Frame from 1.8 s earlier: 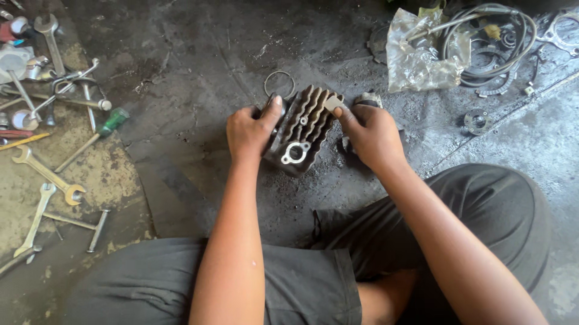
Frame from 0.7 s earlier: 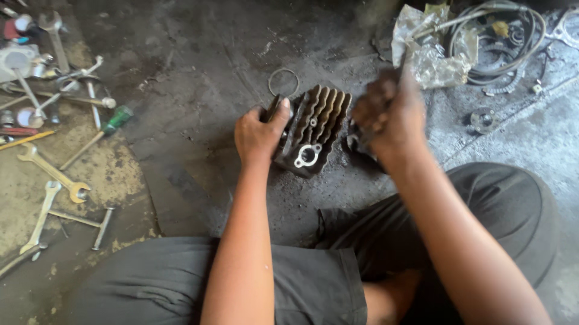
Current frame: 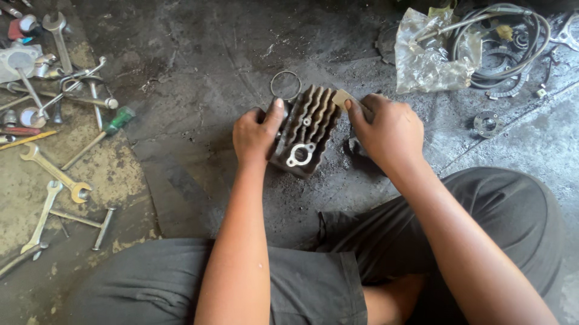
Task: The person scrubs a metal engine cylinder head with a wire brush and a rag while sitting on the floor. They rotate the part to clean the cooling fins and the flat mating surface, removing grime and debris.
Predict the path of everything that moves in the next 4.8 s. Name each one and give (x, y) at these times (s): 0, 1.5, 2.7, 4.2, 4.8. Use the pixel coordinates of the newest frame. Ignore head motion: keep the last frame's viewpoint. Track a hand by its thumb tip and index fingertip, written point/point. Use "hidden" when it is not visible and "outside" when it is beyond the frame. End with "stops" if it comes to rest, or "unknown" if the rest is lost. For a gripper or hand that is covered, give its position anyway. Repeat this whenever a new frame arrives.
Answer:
finned metal engine cylinder: (306, 129) (330, 146) (318, 134) stops
flat metal scraper blade: (346, 101) (413, 82) (350, 122) (371, 103) (355, 124)
left hand: (281, 103)/(271, 123) (324, 118)/(296, 122) (299, 103)/(281, 118) (307, 105)/(283, 115) (303, 103)/(286, 116)
right hand: (349, 103)/(361, 110) (413, 77)/(403, 102) (353, 118)/(360, 134) (373, 108)/(377, 114) (356, 126)/(366, 129)

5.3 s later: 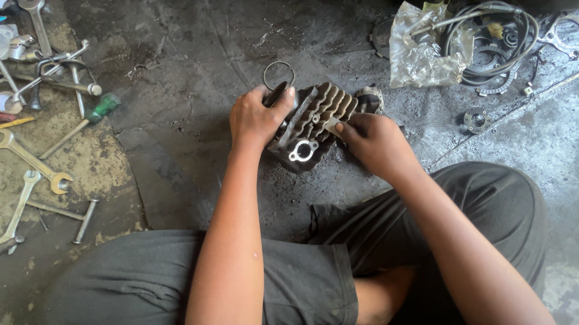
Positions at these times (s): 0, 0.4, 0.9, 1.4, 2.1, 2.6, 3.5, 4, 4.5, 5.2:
finned metal engine cylinder: (310, 125) (304, 122) (307, 124) (312, 123) (296, 118) (312, 122) (292, 117) (297, 120) (307, 125) (310, 124)
flat metal scraper blade: (336, 127) (329, 126) (332, 125) (334, 123) (343, 104) (335, 122) (363, 94) (350, 106) (328, 131) (359, 103)
left hand: (295, 93)/(275, 106) (282, 90)/(262, 101) (289, 92)/(269, 107) (286, 95)/(270, 112) (266, 91)/(256, 109) (287, 90)/(267, 109) (263, 91)/(259, 109) (269, 90)/(259, 111) (282, 93)/(265, 111) (285, 93)/(268, 108)
right hand: (336, 127)/(348, 133) (336, 122)/(346, 132) (338, 121)/(348, 129) (334, 116)/(346, 127) (347, 110)/(347, 112) (334, 122)/(351, 133) (373, 89)/(364, 111) (360, 109)/(358, 103) (341, 136)/(329, 125) (383, 126)/(369, 119)

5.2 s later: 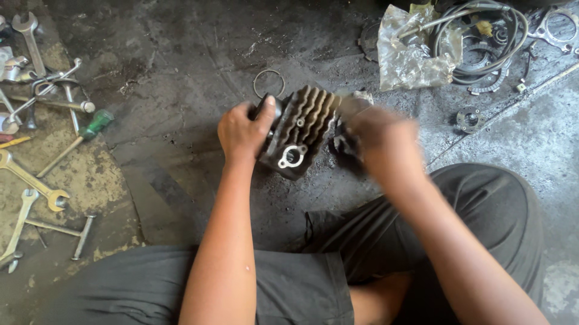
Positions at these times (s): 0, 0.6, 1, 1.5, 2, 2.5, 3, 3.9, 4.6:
finned metal engine cylinder: (299, 130) (296, 133) (307, 141) (310, 141) (309, 143) (310, 144) (311, 144) (311, 146) (314, 141)
flat metal scraper blade: (346, 107) (317, 138) (337, 147) (336, 152) (332, 160) (341, 155) (376, 129) (388, 104) (346, 138)
left hand: (272, 101)/(258, 115) (273, 102)/(256, 118) (299, 110)/(267, 119) (301, 110)/(269, 118) (304, 114)/(271, 117) (305, 115)/(275, 117) (306, 116)/(274, 117) (306, 116)/(276, 117) (305, 112)/(274, 113)
right hand: (370, 130)/(357, 123) (331, 146)/(327, 136) (356, 152)/(343, 145) (351, 155)/(346, 154) (340, 168)/(336, 157) (355, 164)/(357, 150) (380, 133)/(384, 125) (384, 119)/(399, 120) (351, 156)/(366, 144)

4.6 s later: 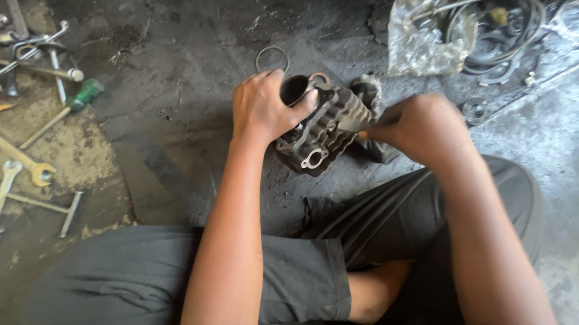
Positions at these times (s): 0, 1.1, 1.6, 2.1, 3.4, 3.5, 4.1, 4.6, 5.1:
finned metal engine cylinder: (321, 126) (314, 129) (317, 129) (317, 124) (316, 120) (315, 121) (316, 124) (319, 114) (323, 119)
flat metal scraper blade: (355, 125) (356, 124) (359, 117) (327, 141) (338, 128) (330, 135) (346, 127) (372, 120) (324, 162)
left hand: (314, 94)/(280, 95) (315, 95)/(297, 88) (321, 92)/(309, 77) (314, 78)/(300, 68) (313, 84)/(299, 71) (313, 82)/(299, 70) (312, 81)/(298, 68) (298, 69)/(291, 70) (309, 75)/(293, 68)
right hand: (359, 143)/(375, 132) (385, 140)/(360, 123) (379, 131)/(366, 122) (350, 146)/(335, 135) (351, 140)/(343, 127) (350, 143)/(339, 131) (364, 135)/(358, 120) (394, 130)/(390, 120) (352, 178)/(335, 166)

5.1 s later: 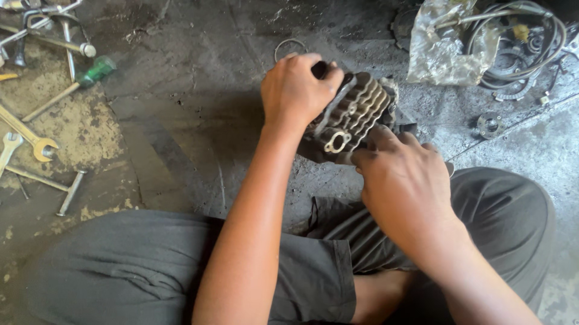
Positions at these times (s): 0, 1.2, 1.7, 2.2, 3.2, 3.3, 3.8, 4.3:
finned metal engine cylinder: (345, 115) (338, 113) (339, 106) (333, 104) (332, 96) (335, 101) (319, 88) (322, 88)
flat metal scraper blade: (346, 158) (332, 153) (331, 148) (327, 149) (344, 133) (341, 146) (338, 135) (334, 141)
left hand: (336, 69)/(319, 60) (333, 66)/(318, 57) (326, 55)/(315, 50) (312, 57)/(303, 57) (303, 53)/(299, 69) (306, 55)/(297, 67) (276, 60)/(274, 77) (277, 57)/(277, 74)
right hand: (373, 177)/(356, 163) (349, 159)/(341, 150) (348, 158)/(335, 150) (343, 161)/(334, 152) (357, 146)/(347, 136) (357, 152)/(348, 144) (350, 147)/(336, 140) (344, 154)/(337, 141)

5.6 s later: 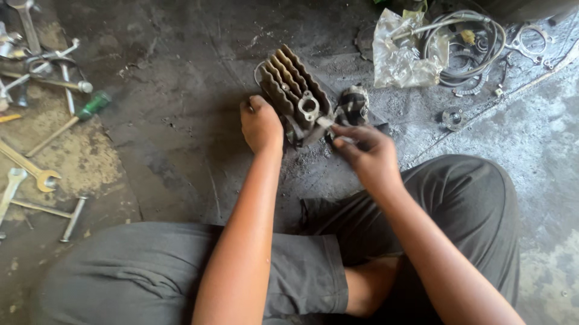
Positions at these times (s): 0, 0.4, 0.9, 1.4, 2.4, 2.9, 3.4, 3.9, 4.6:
flat metal scraper blade: (331, 127) (335, 123) (338, 121) (339, 122) (332, 119) (329, 98) (331, 125) (334, 101) (323, 130)
left hand: (254, 96)/(252, 98) (251, 98)/(248, 100) (251, 100)/(252, 100) (250, 100)/(251, 100) (248, 101)/(252, 101) (251, 100)/(256, 103) (253, 98)/(257, 101) (255, 97)/(260, 100) (256, 87)/(262, 92)
right hand: (338, 141)/(337, 127) (333, 138)/(333, 126) (338, 135)/(337, 124) (338, 137)/(337, 124) (340, 134)/(331, 121) (336, 118)/(332, 97) (342, 143)/(331, 127) (347, 123)/(337, 103) (332, 144)/(327, 132)

